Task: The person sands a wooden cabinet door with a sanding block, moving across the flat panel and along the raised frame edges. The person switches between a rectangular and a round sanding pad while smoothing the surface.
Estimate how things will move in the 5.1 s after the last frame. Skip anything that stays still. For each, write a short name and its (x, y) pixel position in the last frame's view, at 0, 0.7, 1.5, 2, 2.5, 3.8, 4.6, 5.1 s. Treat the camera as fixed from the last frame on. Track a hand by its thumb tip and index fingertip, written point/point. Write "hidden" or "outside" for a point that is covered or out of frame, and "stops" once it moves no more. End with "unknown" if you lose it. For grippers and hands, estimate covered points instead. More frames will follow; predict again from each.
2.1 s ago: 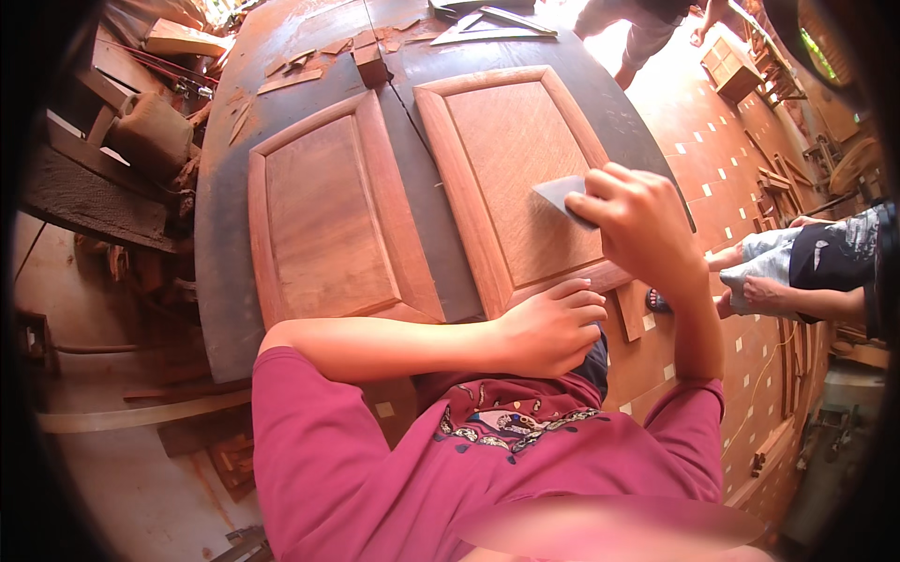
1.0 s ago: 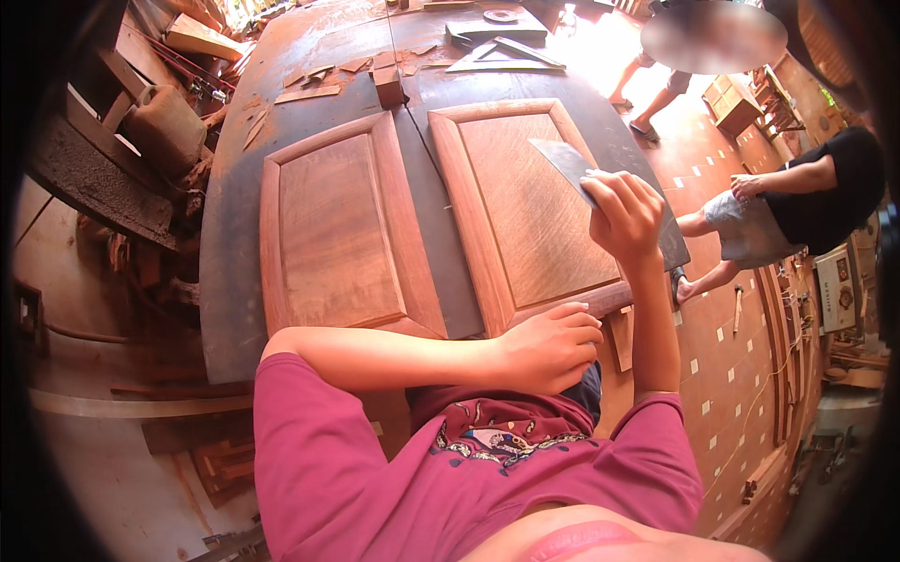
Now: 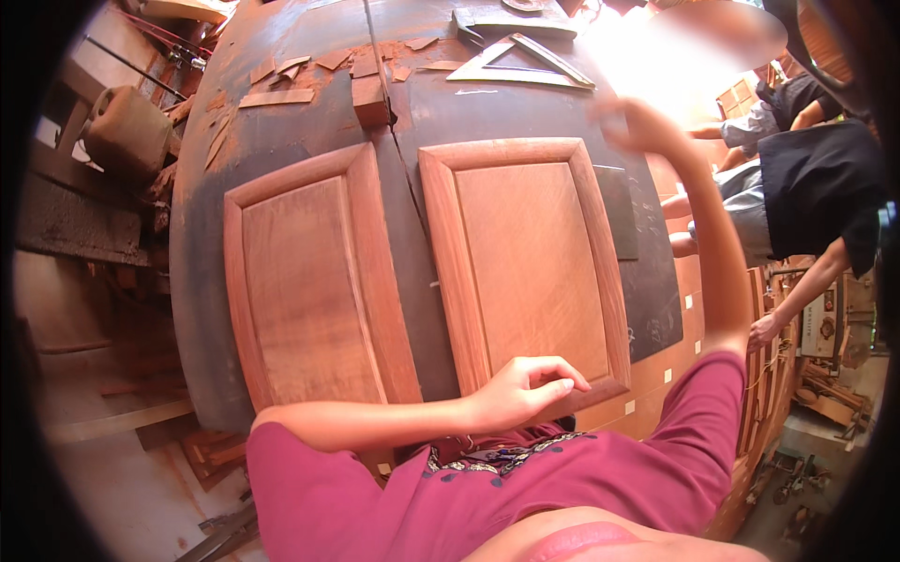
round tan sanding disc: (522, 4) (521, 0) (550, 218) (545, 219) (543, 253) (514, 191) (508, 189) (561, 216)
left hand: (571, 386)/(583, 389) (558, 383)/(581, 377) (577, 376)/(591, 376) (579, 394)/(585, 395) (573, 409)/(582, 406) (543, 430)/(547, 422) (538, 440)/(541, 429) (545, 440)/(548, 429)
right hand: (604, 128)/(586, 117) (524, 6)/(524, 2) (590, 187)/(595, 167) (548, 234)/(544, 207) (547, 272)/(539, 249) (527, 206)/(528, 207) (516, 200)/(516, 191) (560, 234)/(561, 214)

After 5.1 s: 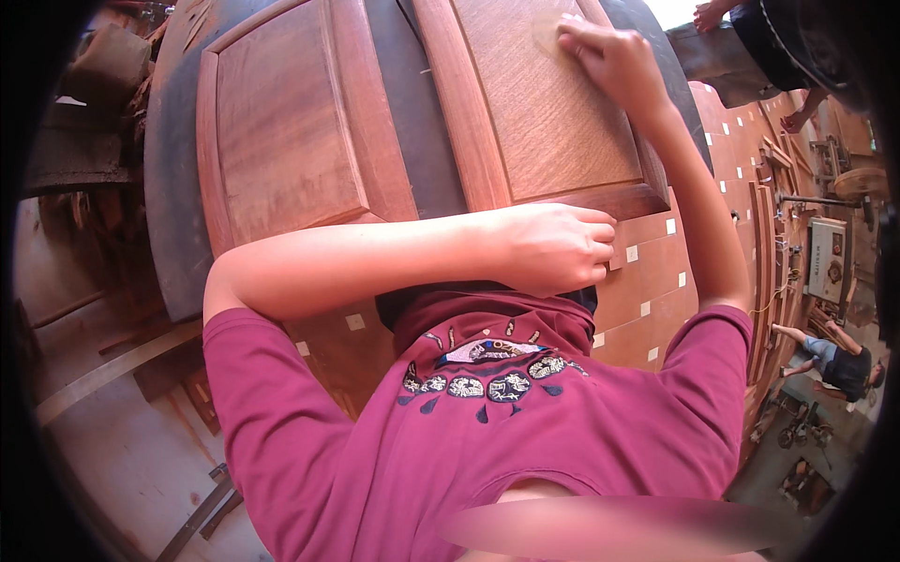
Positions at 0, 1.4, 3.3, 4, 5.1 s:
round tan sanding disc: (562, 35) outside (482, 166) (464, 7) outside
left hand: (574, 279)/(576, 264) (564, 268)/(563, 259) (510, 277)/(530, 266) (536, 286)/(534, 275) (543, 294)/(542, 279)
right hand: (563, 41)/(562, 25) outside (506, 190)/(510, 186) (462, 47)/(444, 4) outside

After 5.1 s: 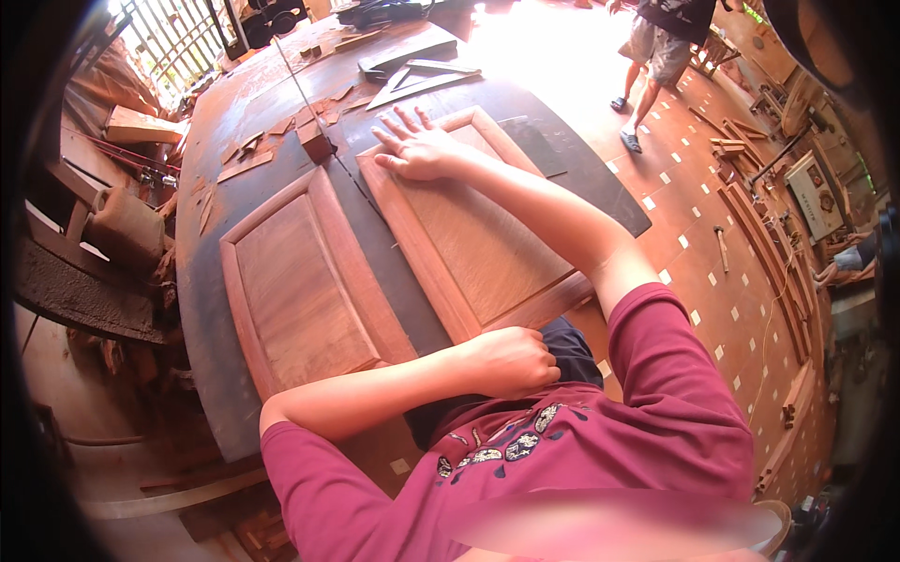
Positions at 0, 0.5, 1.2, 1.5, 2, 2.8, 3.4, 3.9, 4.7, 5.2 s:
round tan sanding disc: (411, 155) (448, 220) (413, 167) (420, 185) (476, 283) hidden hidden hidden hidden (417, 237)
right hand: (377, 160)/(377, 127) (396, 215)/(381, 169) (381, 166)/(367, 148) (372, 181)/(363, 149) (438, 311)/(401, 253) (359, 233)/(356, 189) (363, 248)/(378, 231) (365, 248)/(382, 234) (361, 234)/(379, 223) (402, 244)/(389, 224)

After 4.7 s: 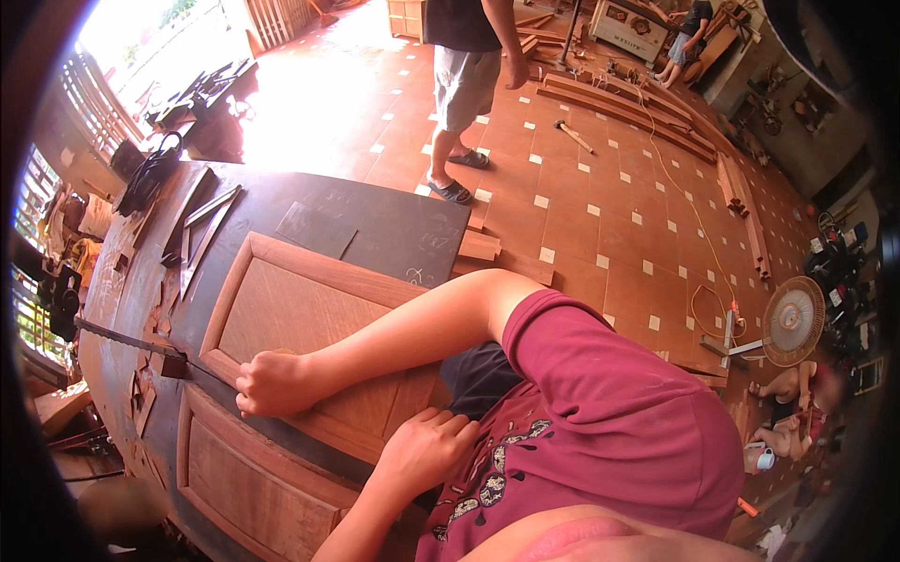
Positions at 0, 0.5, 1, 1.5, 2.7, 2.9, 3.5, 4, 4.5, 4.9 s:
round tan sanding disc: hidden (289, 389) (286, 392) (284, 391) (280, 374) (266, 357) (264, 403) (214, 343) (271, 379) (223, 350)
left hand: (467, 442)/(467, 434) (467, 441)/(467, 434) (467, 444)/(469, 432) (467, 444)/(470, 430) (477, 440)/(467, 435) (475, 439)/(465, 434) (480, 431)/(472, 425) (481, 424)/(473, 418) stops
right hand: (253, 417)/(258, 396) (283, 406)/(263, 395) (318, 402)/(269, 399) (314, 402)/(257, 399) (297, 379)/(272, 372) (284, 369)/(263, 352) (281, 403)/(258, 406) (212, 346)/(206, 339) (274, 376)/(259, 377) (223, 355)/(219, 349)

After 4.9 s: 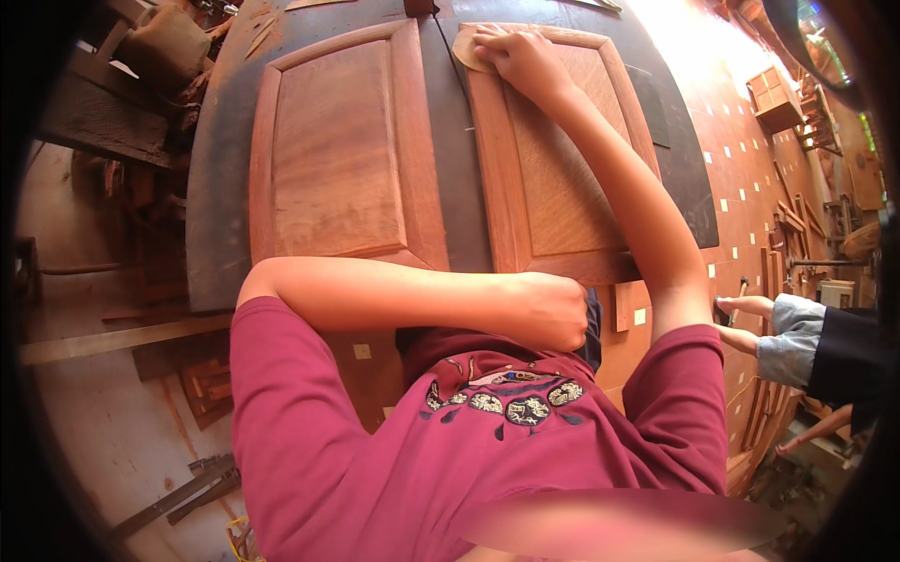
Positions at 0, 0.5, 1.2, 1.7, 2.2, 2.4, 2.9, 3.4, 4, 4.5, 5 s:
round tan sanding disc: (481, 48) (479, 32) (499, 46) (496, 34) (598, 49) (608, 64) (634, 156) (605, 75) (629, 145) (648, 240) (643, 272)
right hand: (479, 50)/(477, 43) (478, 30)/(482, 26) (498, 54)/(492, 45) (500, 35)/(500, 34) (596, 49)/(593, 39) (609, 64)/(602, 56) (623, 174)/(626, 132) (579, 48)/(594, 36) (597, 110)/(616, 63) (618, 268)/(648, 197) (605, 296)/(658, 229)

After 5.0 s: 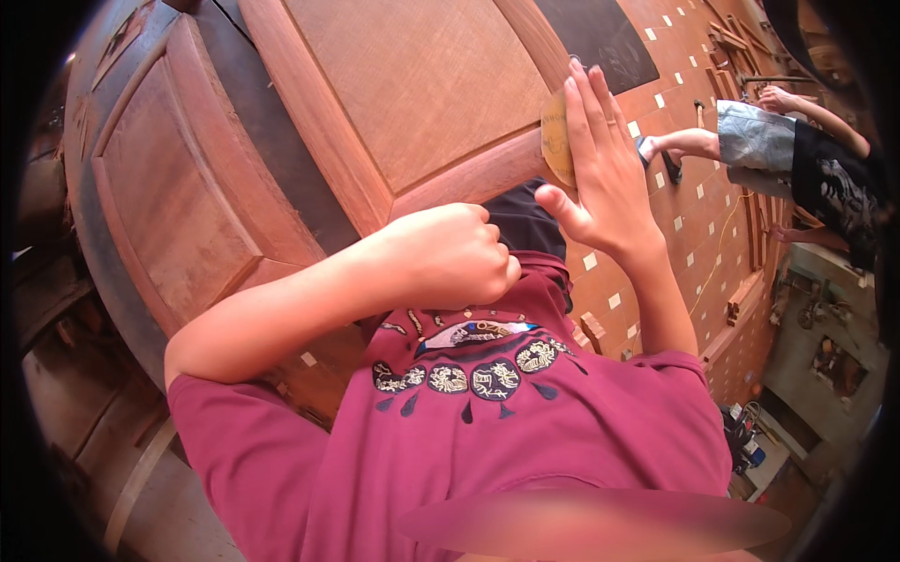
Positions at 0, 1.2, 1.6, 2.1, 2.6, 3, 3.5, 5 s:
round tan sanding disc: (570, 140) (413, 217) (539, 172) (530, 162) (381, 200) (311, 107) hidden outside
left hand: (482, 272)/(470, 266) (454, 293)/(455, 274) (422, 287)/(424, 267) (417, 291)/(429, 265) (491, 278)/(513, 248) (424, 284)/(428, 269) (413, 275)/(420, 256) (427, 264)/(425, 243)
right hand: (528, 189)/(571, 79) (397, 284)/(381, 183) (546, 180)/(529, 117) (514, 176)/(517, 107) (381, 227)/(349, 154) (305, 110)/(284, 49) (277, 22)/outside outside

